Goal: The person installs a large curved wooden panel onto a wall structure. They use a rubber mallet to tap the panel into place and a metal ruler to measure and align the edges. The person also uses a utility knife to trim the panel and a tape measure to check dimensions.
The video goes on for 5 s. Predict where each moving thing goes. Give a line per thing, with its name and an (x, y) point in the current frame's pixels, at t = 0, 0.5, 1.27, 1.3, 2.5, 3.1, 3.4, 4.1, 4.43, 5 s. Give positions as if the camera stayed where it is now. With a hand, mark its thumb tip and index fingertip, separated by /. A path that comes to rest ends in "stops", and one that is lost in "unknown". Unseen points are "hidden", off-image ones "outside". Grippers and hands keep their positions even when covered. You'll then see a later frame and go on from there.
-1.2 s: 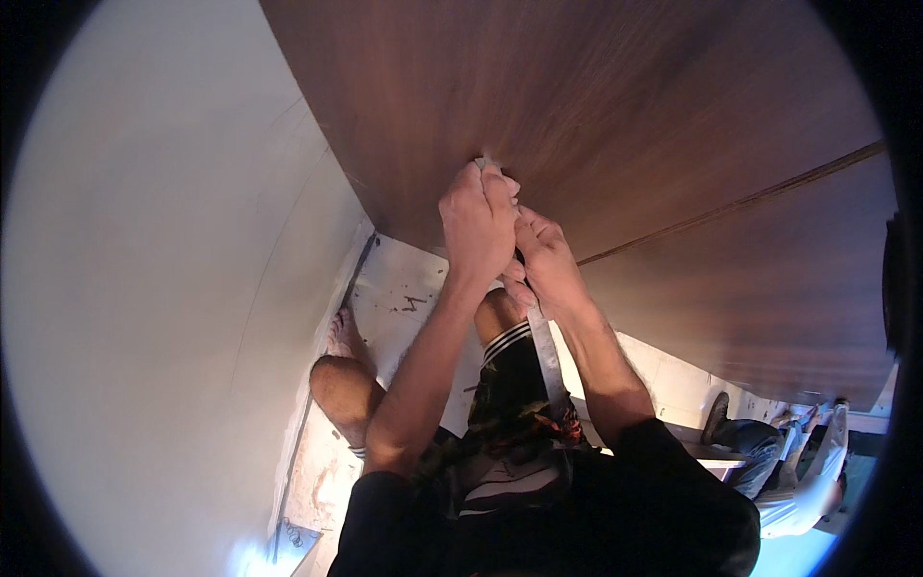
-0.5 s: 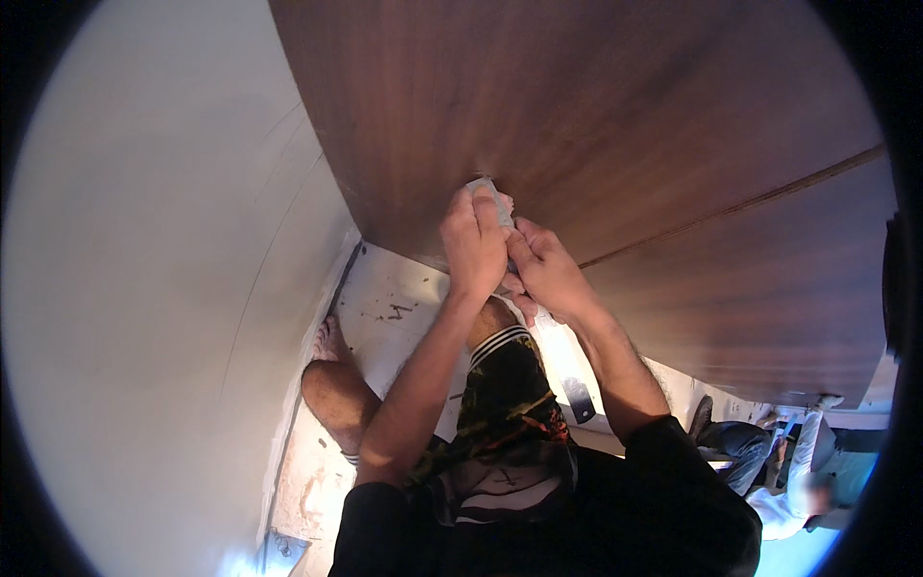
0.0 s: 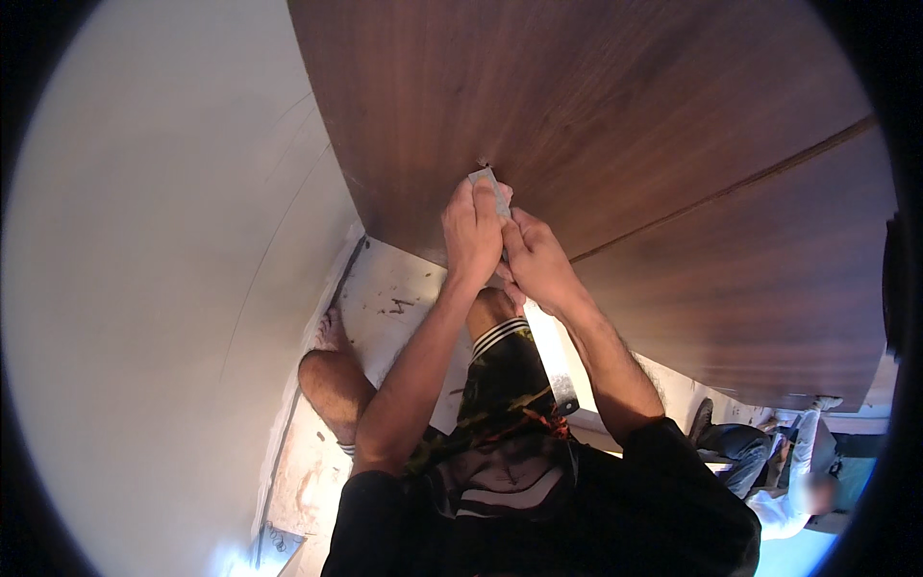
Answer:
long metal ruler: (529, 299) (511, 297) (484, 293) (485, 297) (517, 301) (515, 296) (521, 295) (515, 296) (540, 284) (534, 290)
right hand: (506, 222)/(493, 241) (493, 217)/(476, 234) (483, 211)/(465, 228) (483, 212)/(465, 228) (497, 212)/(474, 227) (507, 208)/(488, 236) (507, 208)/(488, 235) (496, 214)/(479, 236) (503, 209)/(491, 226) (496, 210)/(481, 229)

